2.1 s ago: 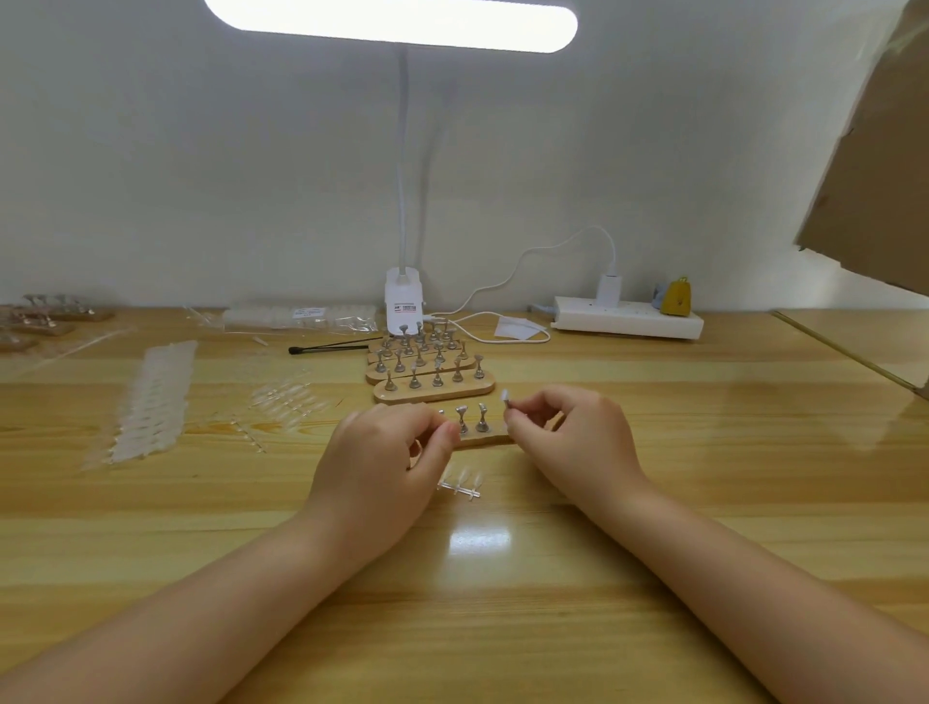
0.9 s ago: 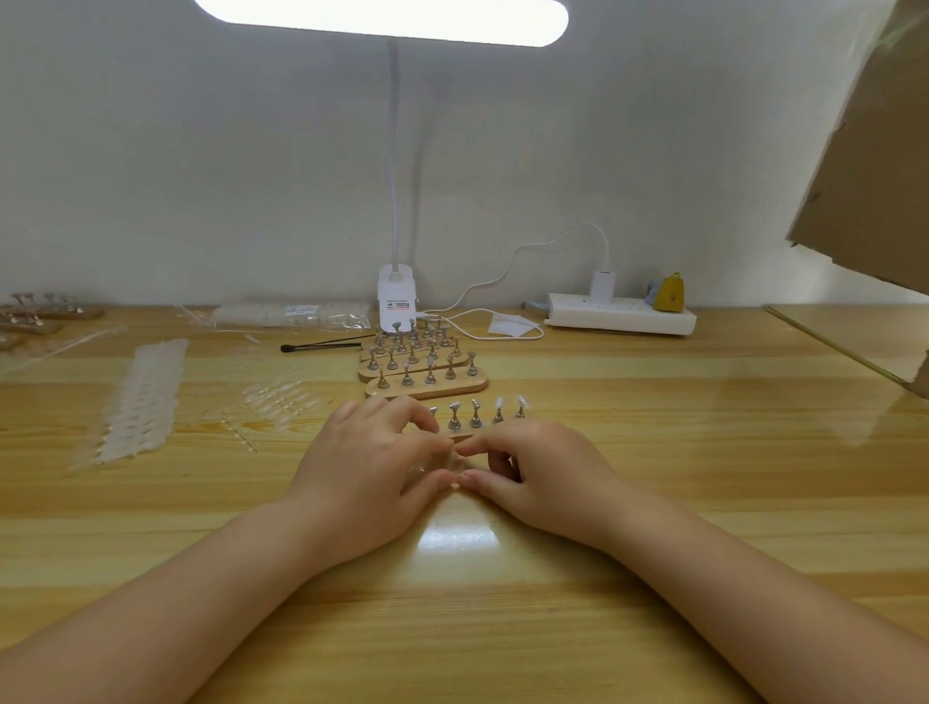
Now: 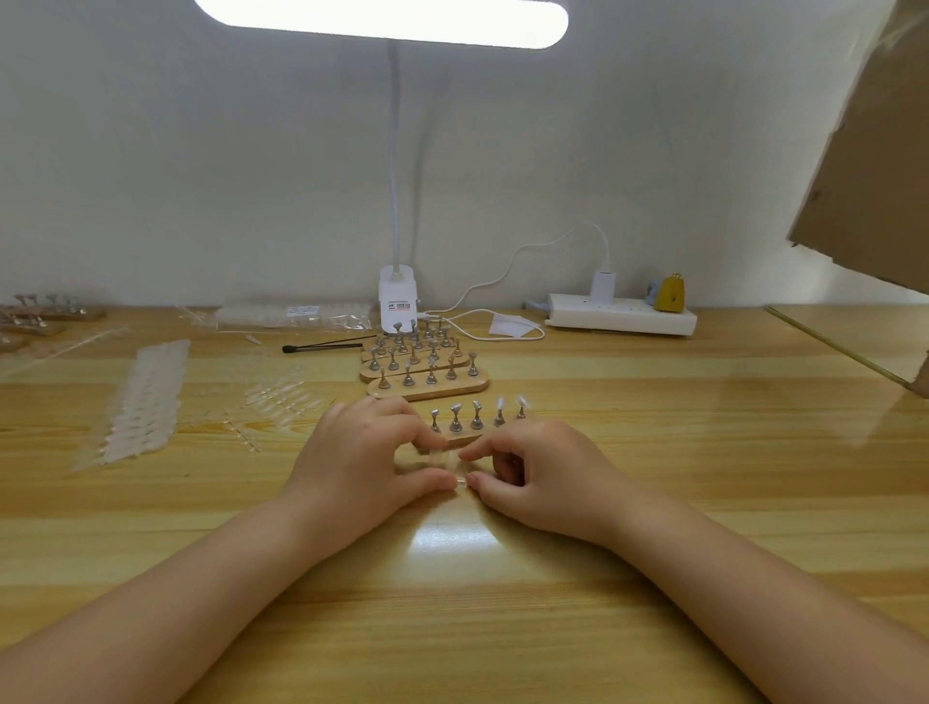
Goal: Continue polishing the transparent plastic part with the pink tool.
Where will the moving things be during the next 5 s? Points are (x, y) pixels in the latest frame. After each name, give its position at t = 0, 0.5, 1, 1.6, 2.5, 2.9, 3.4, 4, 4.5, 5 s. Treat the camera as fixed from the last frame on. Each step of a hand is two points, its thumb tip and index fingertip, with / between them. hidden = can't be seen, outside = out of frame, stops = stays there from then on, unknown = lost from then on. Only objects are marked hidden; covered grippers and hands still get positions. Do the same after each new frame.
pink and purple nail buffer block: hidden hidden hidden (366, 429) (473, 419) (459, 411) (489, 423) (474, 416) stops
transparent plastic nail tip: (437, 459) (432, 430) (455, 422) (482, 399) (491, 408) (492, 404) (497, 408) (484, 404) hidden hidden
left hand: (460, 481)/(449, 452) (439, 434)/(432, 442) (437, 420)/(460, 405) (399, 410)/(364, 407) (466, 422)/(481, 394) (446, 419)/(466, 389) (480, 428)/(493, 396) (473, 423)/(481, 396) (486, 448)/(497, 431) (453, 427)/(476, 399)
right hand: (463, 473)/(454, 459) (461, 466)/(450, 457) (459, 430)/(456, 430) (482, 398)/(487, 418) (479, 403)/(473, 419) (489, 395)/(485, 413) (483, 399)/(479, 417) (475, 406)/(484, 429) (473, 409)/(482, 427) (481, 398)/(491, 431)

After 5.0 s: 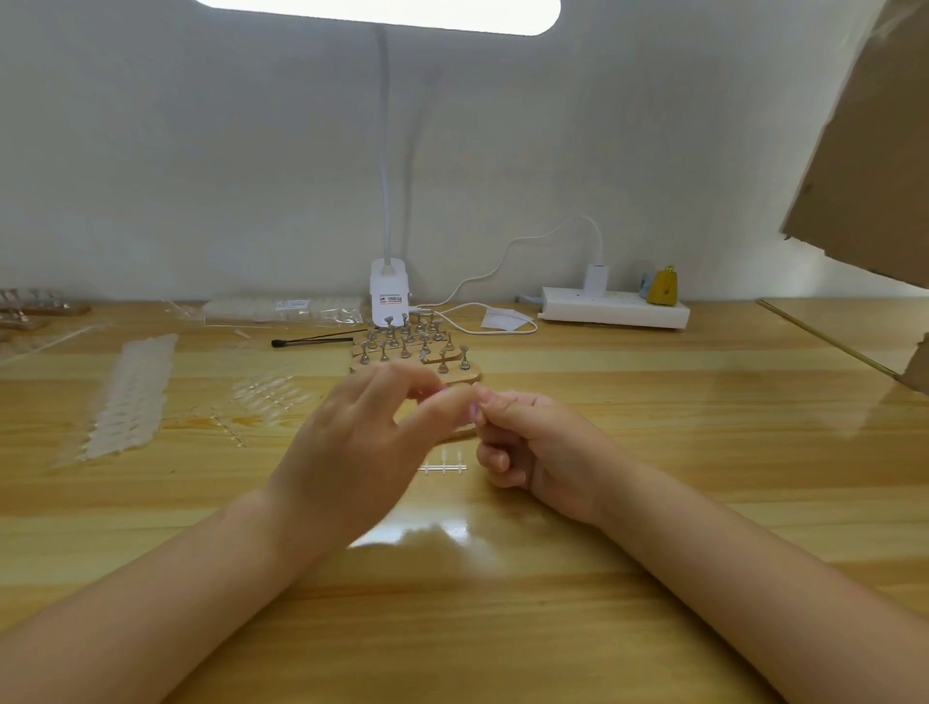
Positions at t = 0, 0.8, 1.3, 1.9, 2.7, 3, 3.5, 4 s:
pink and purple nail buffer block: (472, 411) (466, 418) (472, 409) (477, 419) (459, 397) (460, 401) (454, 411) (462, 410)
left hand: (443, 421)/(467, 392) (467, 425)/(473, 395) (467, 418)/(475, 379) (474, 419)/(464, 396) (463, 412)/(461, 377) (459, 412)/(463, 379) (472, 427)/(453, 396) (471, 427)/(472, 390)
right hand: (471, 392)/(481, 425) (480, 386)/(475, 411) (475, 389)/(466, 412) (476, 385)/(474, 414) (475, 393)/(470, 415) (475, 394)/(469, 412) (475, 395)/(474, 415) (477, 397)/(478, 414)

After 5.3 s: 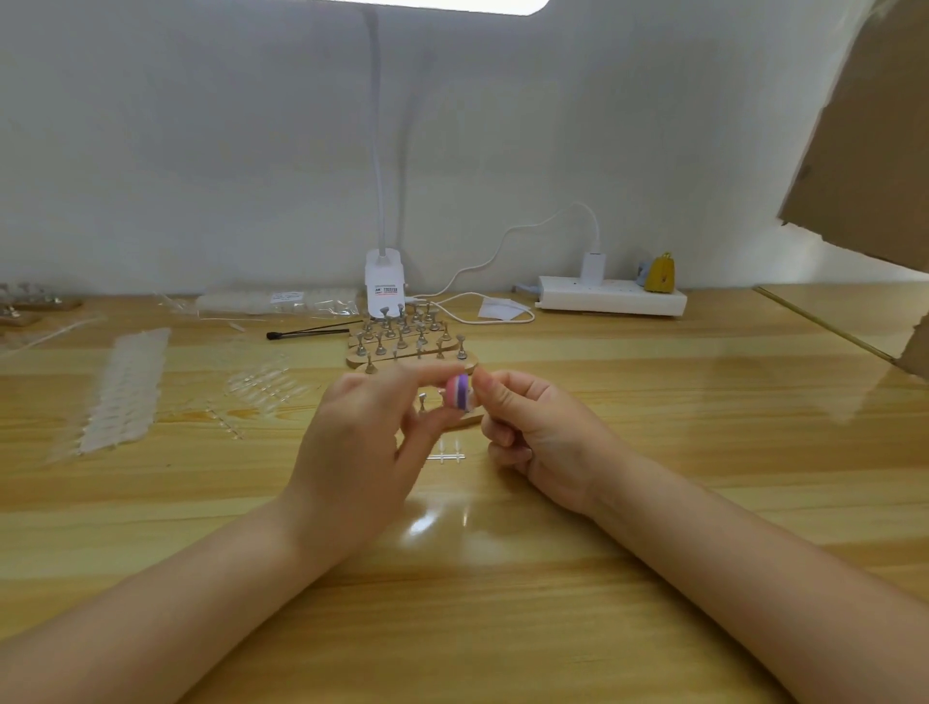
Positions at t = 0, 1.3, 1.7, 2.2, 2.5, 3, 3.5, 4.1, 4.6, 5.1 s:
pink and purple nail buffer block: (457, 392) (411, 447) (411, 447) (428, 447) (398, 376) (446, 384) (423, 386) (436, 444) stops
transparent plastic nail tip: (472, 393) (455, 403) (441, 418) (451, 410) (462, 404) (462, 403) (464, 401) (464, 401) (449, 406) (453, 407)
left hand: (464, 406)/(468, 369) (483, 430)/(467, 417) (462, 423)/(423, 424) (433, 460)/(439, 449) (407, 390)/(401, 354) (434, 400)/(453, 358) (419, 401)/(433, 367) (451, 417)/(450, 374) (464, 419)/(453, 405) (439, 410)/(443, 400)
right hand: (474, 380)/(472, 405) (453, 393)/(441, 420) (445, 417)/(436, 430) (460, 405)/(450, 412) (463, 397)/(461, 402) (457, 400)/(452, 413) (463, 397)/(461, 410) (464, 396)/(461, 415) (446, 399)/(439, 427) (454, 409)/(451, 418)

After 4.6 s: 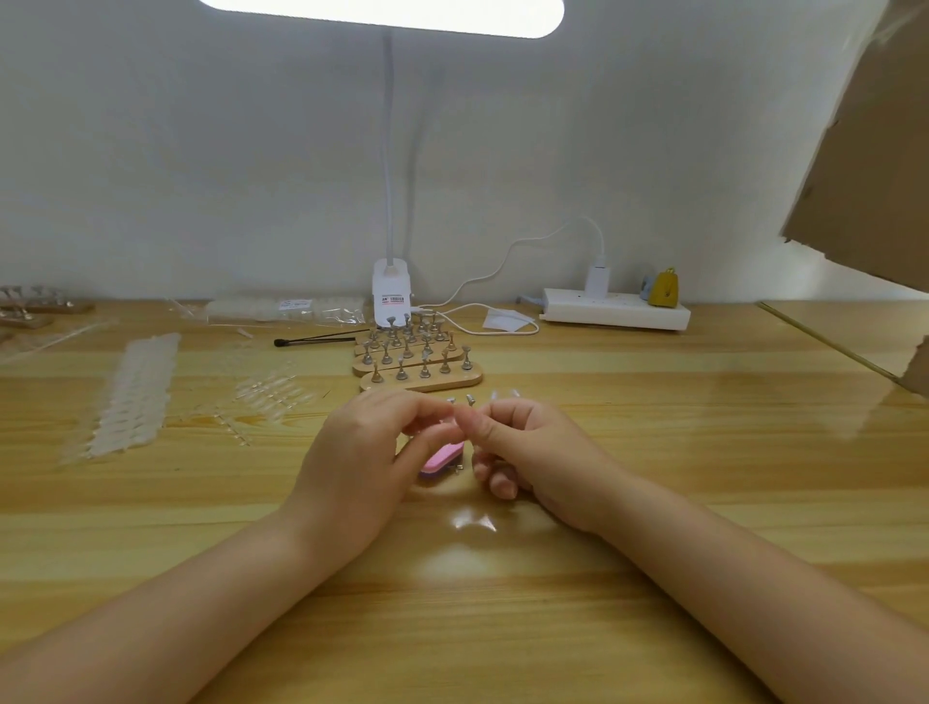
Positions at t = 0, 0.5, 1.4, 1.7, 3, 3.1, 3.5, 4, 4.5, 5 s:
transparent plastic nail tip: (456, 417) (459, 418) hidden hidden hidden hidden (454, 403) (453, 406) (460, 414) (532, 356)
small metal nail holder peg: (470, 401) (470, 401) (470, 401) (470, 401) (494, 401) (495, 396) (461, 409) (457, 412) (463, 419) (528, 368)
left hand: (471, 431)/(459, 416) (445, 421)/(448, 411) (460, 445)/(453, 452) (389, 393)/(395, 375) (413, 404)/(423, 375) (415, 408)/(425, 371) (464, 421)/(467, 380) (458, 423)/(463, 383) (464, 434)/(468, 397) (466, 459)/(458, 439)
right hand: (453, 410)/(444, 438) (460, 420)/(456, 429) (493, 393)/(485, 421) (484, 418)/(480, 421) (486, 408)/(488, 414) (488, 405)/(488, 409) (465, 419)/(455, 408) (461, 423)/(452, 418) (471, 426)/(458, 425) (522, 369)/(523, 378)

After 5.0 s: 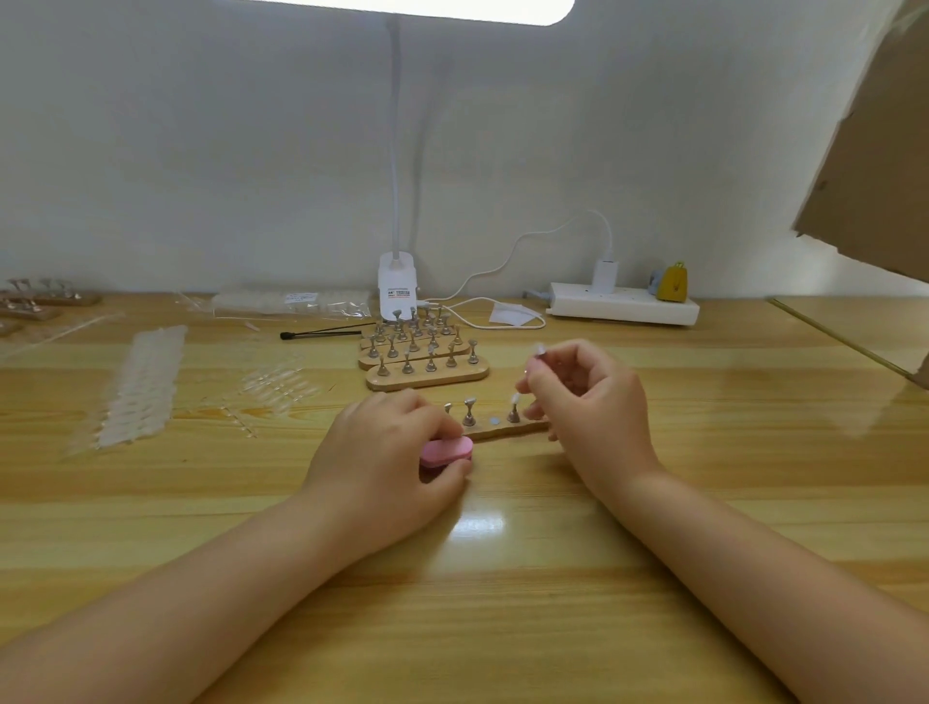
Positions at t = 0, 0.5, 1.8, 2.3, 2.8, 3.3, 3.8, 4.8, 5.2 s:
pink and purple nail buffer block: (444, 453) (408, 404) hidden hidden hidden hidden hidden hidden hidden
clear plastic nail-tip sprue: (410, 463) (410, 463) (410, 463) (460, 467) (463, 460) (464, 474) (460, 463) (453, 465) (447, 461)
transparent plastic nail tip: (540, 350) (489, 404) (494, 402) stops
transparent plastic nail tip: hidden (444, 454) hidden hidden hidden hidden (455, 454) (447, 446) (442, 427)
small metal nail holder peg: (536, 361) (489, 413) (496, 415) (495, 415) (495, 412) stops
left hand: (472, 452)/(465, 432) (421, 390)/(415, 392) (442, 434)/(443, 431) (462, 467)/(460, 468) (461, 465)/(461, 462) (454, 472)/(464, 450) (467, 476)/(462, 443) (447, 451)/(439, 449) (440, 435)/(431, 433)
right hand: (529, 363)/(530, 372) (485, 406)/(486, 419) (495, 398)/(499, 407) (497, 400)/(496, 402) (491, 402)/(482, 381) (461, 452)/(468, 446) (457, 466)/(460, 444) (454, 458)/(450, 447) (445, 450)/(445, 438)

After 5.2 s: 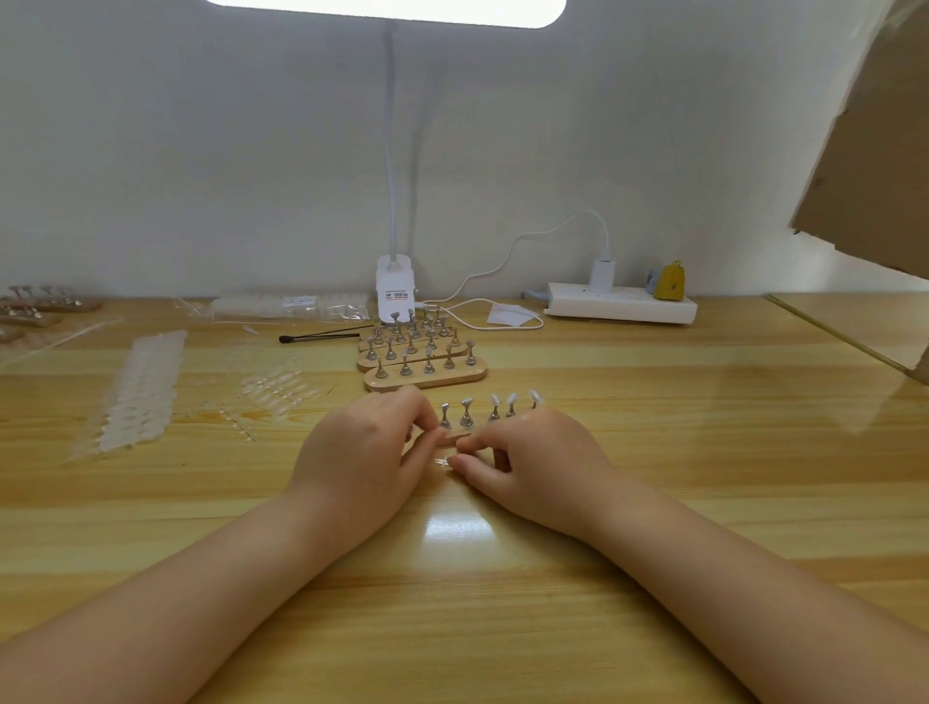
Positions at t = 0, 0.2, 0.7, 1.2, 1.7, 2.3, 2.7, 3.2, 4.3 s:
pink and purple nail buffer block: hidden hidden hidden (402, 420) (469, 392) (458, 389) (473, 399) (450, 379) (445, 373)
transparent plastic nail tip: (440, 428) (438, 423) (460, 411) (475, 399) (483, 391) (476, 384) (473, 385) (468, 388) (477, 384)
left hand: (437, 436)/(429, 435) (438, 426)/(427, 426) (453, 419)/(469, 399) (412, 407)/(403, 388) (459, 401)/(469, 368) (448, 397)/(458, 366) (460, 401)/(472, 372) (452, 387)/(457, 360) (440, 386)/(450, 354)
right hand: (443, 451)/(443, 439) (446, 446)/(448, 437) (463, 411)/(454, 416) (474, 399)/(475, 408) (472, 395)/(468, 398) (477, 396)/(472, 396) (477, 395)/(475, 397) (477, 396)/(471, 396) (485, 391)/(480, 395)

